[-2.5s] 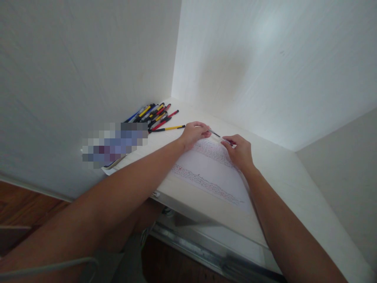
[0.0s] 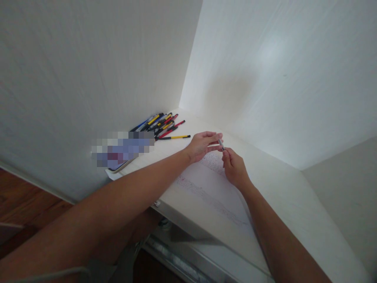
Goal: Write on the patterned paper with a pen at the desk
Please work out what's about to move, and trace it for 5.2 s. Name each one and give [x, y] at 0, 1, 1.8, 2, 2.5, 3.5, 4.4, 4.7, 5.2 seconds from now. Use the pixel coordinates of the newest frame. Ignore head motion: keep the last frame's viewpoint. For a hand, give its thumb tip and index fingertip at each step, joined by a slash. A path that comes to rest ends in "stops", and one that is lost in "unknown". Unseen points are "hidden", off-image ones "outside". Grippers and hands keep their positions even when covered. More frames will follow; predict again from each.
slim grey and black pen: [222, 145] [236, 150] [237, 157] [236, 157] [223, 192] [221, 196] [205, 163] stops
left hand: [221, 135]/[220, 136] [221, 144]/[219, 144] [190, 183]/[191, 166] [191, 183]/[191, 166] [189, 174]/[190, 167] unknown
right hand: [224, 151]/[218, 152] [241, 142]/[233, 144] [224, 153]/[225, 156] [224, 152]/[223, 153] [205, 186]/[203, 187] [203, 191]/[202, 198] [191, 163]/[192, 166] [192, 164]/[192, 169] [194, 162]/[194, 167]

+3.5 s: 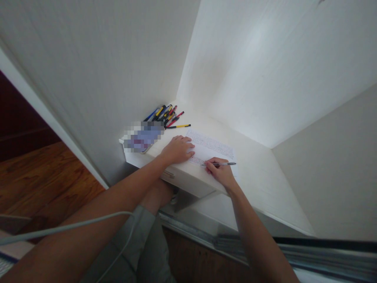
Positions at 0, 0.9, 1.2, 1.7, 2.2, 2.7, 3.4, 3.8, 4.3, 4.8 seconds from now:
slim grey and black pen: [219, 164] [207, 144] [206, 144] [208, 144] [208, 144] [208, 144] [209, 145] [209, 145] [209, 145] [214, 142]
right hand: [207, 163]/[206, 168] [196, 144]/[197, 147] [196, 145]/[196, 149] [198, 144]/[198, 148] [198, 145]/[197, 148] [198, 144]/[198, 148] [199, 144]/[198, 149] [199, 144]/[198, 149] [200, 144]/[199, 149] [207, 137]/[214, 139]

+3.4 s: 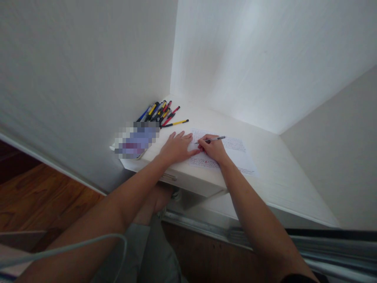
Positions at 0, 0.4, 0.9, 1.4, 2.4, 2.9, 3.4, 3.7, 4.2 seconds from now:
slim grey and black pen: [211, 140] [212, 140] [211, 140] [217, 137] [218, 135] [220, 136] [242, 140] [278, 163] [298, 174]
left hand: [200, 151]/[194, 138] [200, 151]/[194, 139] [199, 151]/[194, 139] [198, 151]/[193, 141] [196, 149]/[192, 141] [196, 149]/[192, 142] [194, 148]/[191, 144] stops
right hand: [200, 141]/[200, 146] [200, 141]/[200, 146] [201, 140]/[201, 146] [208, 132]/[216, 133] [202, 141]/[215, 132] [202, 141]/[214, 135] [237, 141]/[244, 131] [277, 167]/[276, 164] [301, 179]/[300, 178]

